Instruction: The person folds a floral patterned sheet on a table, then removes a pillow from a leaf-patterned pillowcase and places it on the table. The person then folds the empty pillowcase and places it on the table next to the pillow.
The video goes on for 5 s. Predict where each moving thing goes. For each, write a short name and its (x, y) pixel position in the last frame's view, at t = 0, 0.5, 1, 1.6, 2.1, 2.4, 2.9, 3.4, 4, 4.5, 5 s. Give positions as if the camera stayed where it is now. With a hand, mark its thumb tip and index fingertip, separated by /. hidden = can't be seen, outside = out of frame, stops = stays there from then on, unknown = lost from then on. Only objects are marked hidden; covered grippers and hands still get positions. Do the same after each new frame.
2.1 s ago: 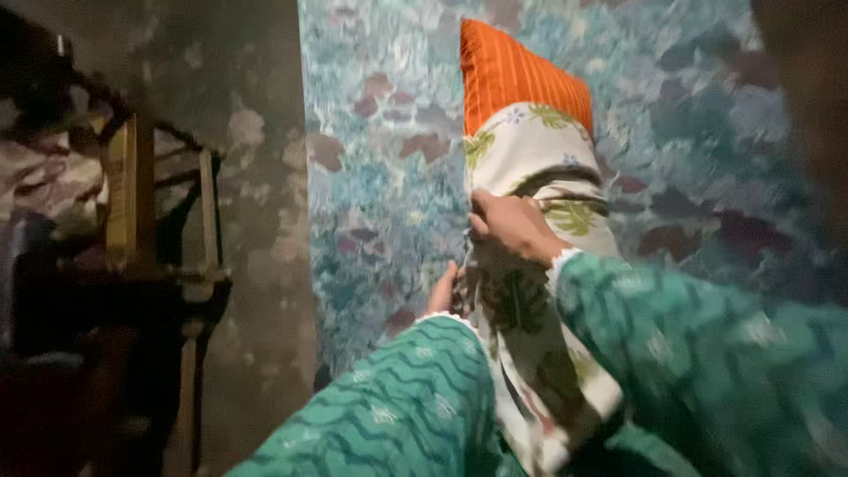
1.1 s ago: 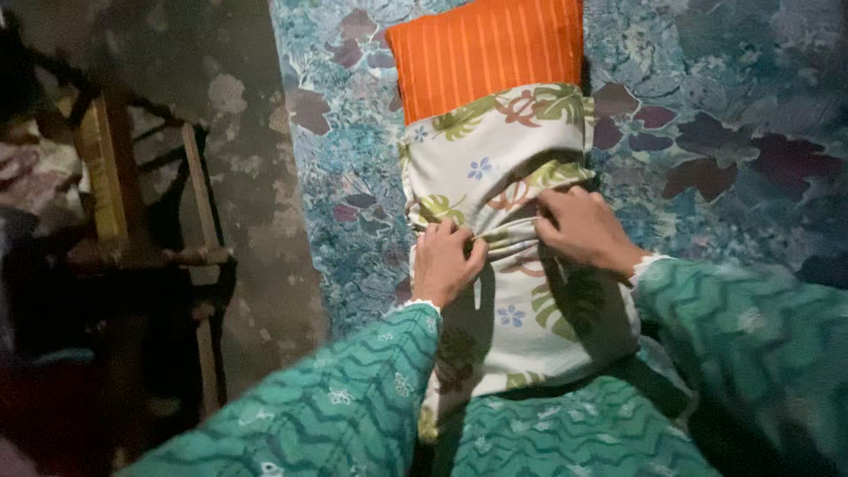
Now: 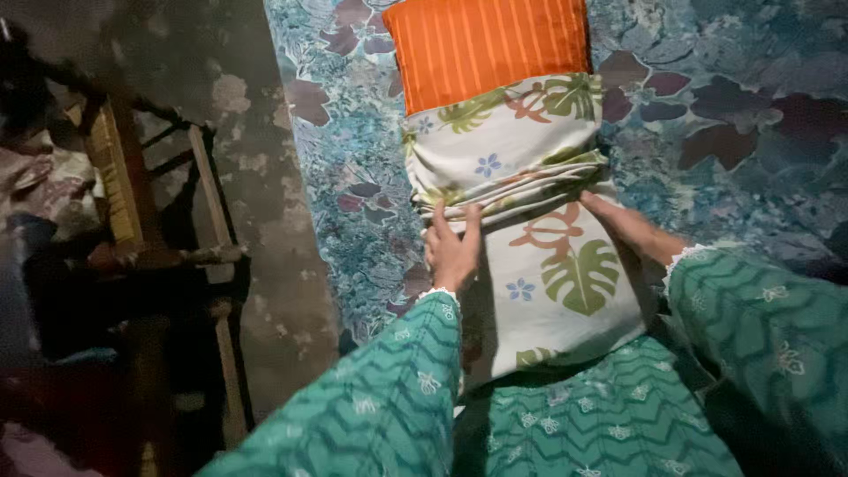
orange striped pillow: (490, 48) outside (452, 86) (454, 114) (454, 124) (463, 129) (463, 120) (477, 138) (467, 119) (481, 69) (410, 38)
white leaf-patterned pillowcase: (523, 219) (661, 153) (561, 250) (558, 269) (575, 263) (577, 267) (572, 261) (584, 294) (575, 271) (602, 231) (555, 220)
left hand: (476, 208)/(438, 199) (552, 194)/(577, 190) (508, 256)/(476, 246) (524, 330)/(513, 326) (587, 276)/(562, 249) (603, 311)/(581, 316) (534, 259)/(514, 241) (539, 303)/(534, 295) (528, 280)/(497, 288) (487, 233)/(505, 227) (453, 255)/(473, 247)
right hand: (585, 197)/(575, 207) (635, 170)/(651, 146) (607, 257)/(601, 229) (645, 283)/(646, 266) (650, 234)/(639, 219) (698, 284)/(675, 262) (632, 200)/(616, 175) (659, 236)/(648, 222) (643, 227)/(637, 241) (742, 239)/(741, 257) (562, 376)/(539, 356)

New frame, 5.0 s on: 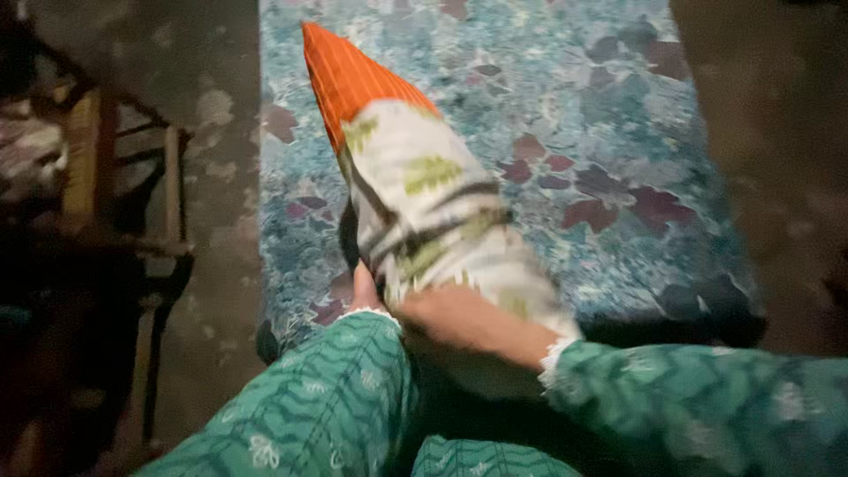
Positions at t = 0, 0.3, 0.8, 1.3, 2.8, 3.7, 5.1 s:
orange striped pillow: (352, 80) (349, 155) (329, 155) (340, 187) (350, 203) (359, 210) (375, 226)
white leaf-patterned pillowcase: (444, 232) (429, 287) (417, 292) (425, 325) (454, 313) (468, 317) (479, 314)
left hand: (369, 254)/(390, 254) (358, 291)/(353, 293) (372, 250)/(368, 248) (393, 313)/(393, 324) (415, 275)/(420, 300) (401, 335)/(376, 332) (465, 292)/(454, 282)
right hand: (412, 332)/(401, 317) (399, 320)/(389, 296) (431, 254)/(416, 230) (451, 296)/(448, 288) (490, 283)/(498, 294) (553, 285)/(561, 275) (564, 328)/(560, 310)

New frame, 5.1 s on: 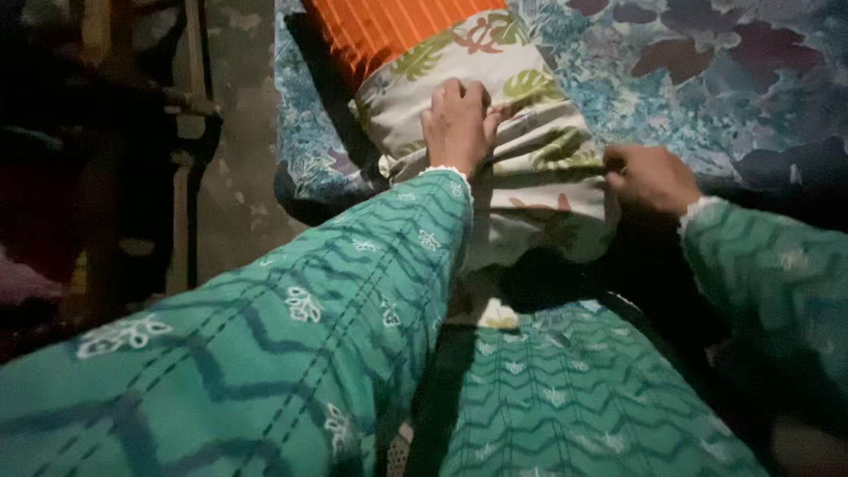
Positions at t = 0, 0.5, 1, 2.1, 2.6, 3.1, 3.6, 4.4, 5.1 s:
orange striped pillow: (391, 24) (402, 30) (418, 12) (418, 23) outside outside outside outside outside
white leaf-patterned pillowcase: (510, 152) (498, 149) (494, 156) (493, 173) (638, 128) (778, 71) (802, 90) (746, 109) (750, 88)
left hand: (495, 113)/(483, 98) (470, 124)/(459, 126) (386, 146)/(379, 162) (401, 167)/(409, 172) (652, 30)/(629, 47) (743, 10)/outside (749, 46)/(733, 48) (616, 105)/(607, 97) (613, 105)/(586, 130)
right hand: (612, 179)/(609, 161) (548, 79)/(553, 85) (578, 108)/(582, 109) (515, 140)/(537, 117) (682, 81)/(647, 104) (847, 82)/(826, 92) (817, 8)/outside outside/(792, 23) outside

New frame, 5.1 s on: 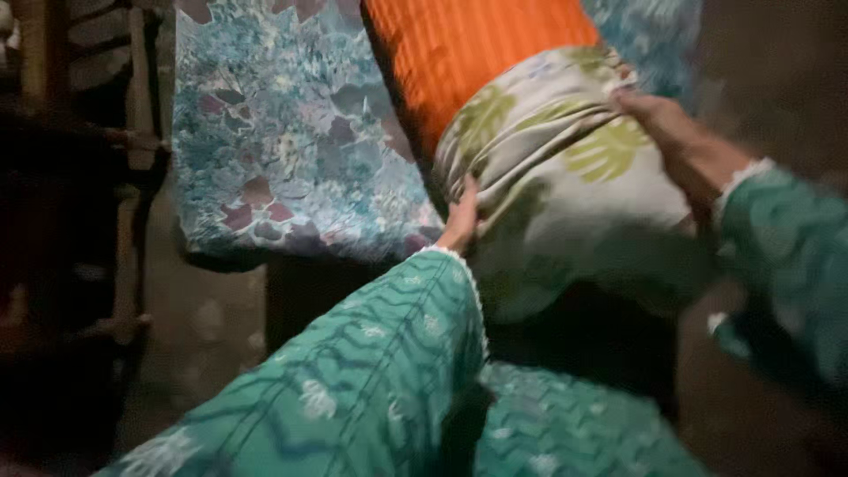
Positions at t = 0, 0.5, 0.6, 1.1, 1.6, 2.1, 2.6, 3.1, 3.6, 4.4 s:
orange striped pillow: (464, 46) (351, 61) (344, 107) (332, 152) (360, 171) (382, 159) (394, 165) (383, 141) (348, 57) (365, 25)
white leaf-patterned pillowcase: (570, 179) (491, 186) (481, 227) (417, 273) (454, 266) (461, 271) (461, 268) (458, 255) (438, 189) (438, 167)
left hand: (472, 179)/(463, 194) (372, 188)/(408, 179) (351, 221)/(383, 211) (382, 256)/(349, 222) (409, 277)/(412, 271) (411, 241)/(392, 238) (365, 264)/(342, 263) (369, 262)/(368, 251) (330, 217)/(322, 200) (381, 197)/(354, 184)
right hand: (613, 96)/(600, 101) (392, 226)/(402, 186) (364, 264)/(374, 231) (423, 216)/(433, 204) (491, 170)/(511, 166) (531, 215)/(535, 223) (517, 206)/(509, 216) (508, 190)/(498, 192) (512, 98)/(500, 90) (505, 142)/(502, 142)

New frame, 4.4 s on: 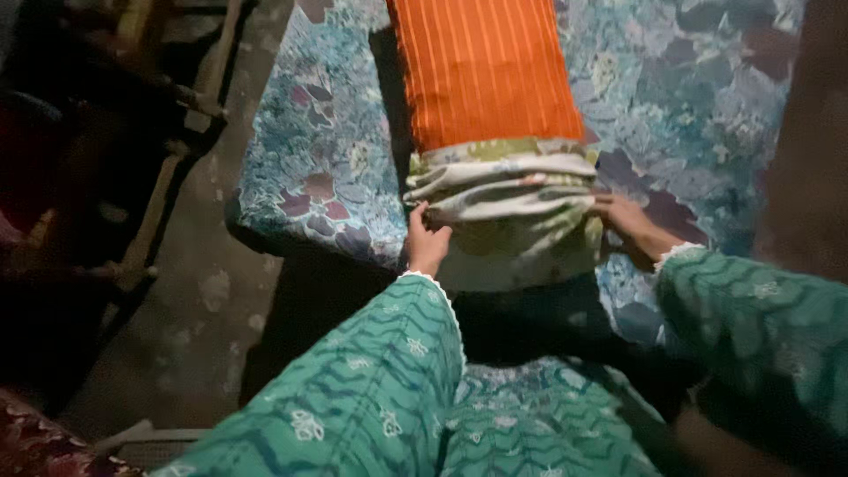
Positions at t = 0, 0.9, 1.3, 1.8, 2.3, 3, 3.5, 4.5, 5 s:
orange striped pillow: (484, 73) (492, 130) (490, 137) (482, 148) (495, 151) (475, 152) (493, 140) (460, 135) (407, 156)
white leaf-patterned pillowcase: (510, 212) (506, 221) (499, 223) (507, 221) (505, 229) (500, 220) (504, 221) (557, 241) (513, 242)
left hand: (447, 224)/(423, 205) (449, 275)/(436, 260) (453, 247)/(461, 238) (472, 265)/(491, 235) (501, 291)/(512, 281) (449, 270)/(436, 260) (464, 266)/(438, 257) (416, 286)/(444, 280) (440, 259)/(431, 235)
right hand: (583, 207)/(577, 206) (595, 301)/(595, 283) (537, 239)/(534, 224) (584, 263)/(594, 238) (586, 277)/(574, 255) (516, 254)/(501, 244) (571, 222)/(595, 211) (459, 324)/(465, 275) (542, 249)/(545, 196)

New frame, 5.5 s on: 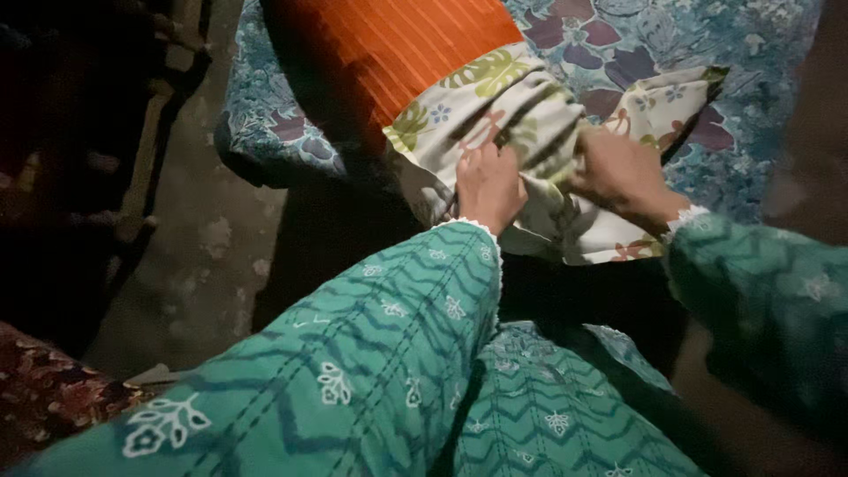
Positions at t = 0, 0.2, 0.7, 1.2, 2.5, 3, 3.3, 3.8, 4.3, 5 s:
orange striped pillow: (398, 50) (398, 57) (416, 67) (440, 80) (458, 110) (424, 114) (407, 128) stops
white leaf-patterned pillowcase: (537, 152) (525, 155) (539, 166) (542, 192) (526, 211) (548, 220) (584, 245) (697, 337) (769, 446) outside
left hand: (513, 177)/(509, 164) (529, 208)/(522, 203) (519, 179)/(522, 169) (546, 197)/(531, 165) (453, 229)/(416, 258) (504, 264)/(494, 263) (570, 276)/(549, 286) (683, 283)/(668, 267) (644, 396)/(664, 346) (550, 354)/(551, 339)
right hand: (565, 177)/(581, 155) (555, 153)/(550, 124) (568, 160)/(572, 142) (599, 200)/(594, 193) (587, 248)/(603, 248) (599, 250)/(612, 247) (613, 287)/(654, 287) (791, 397)/outside outside outside

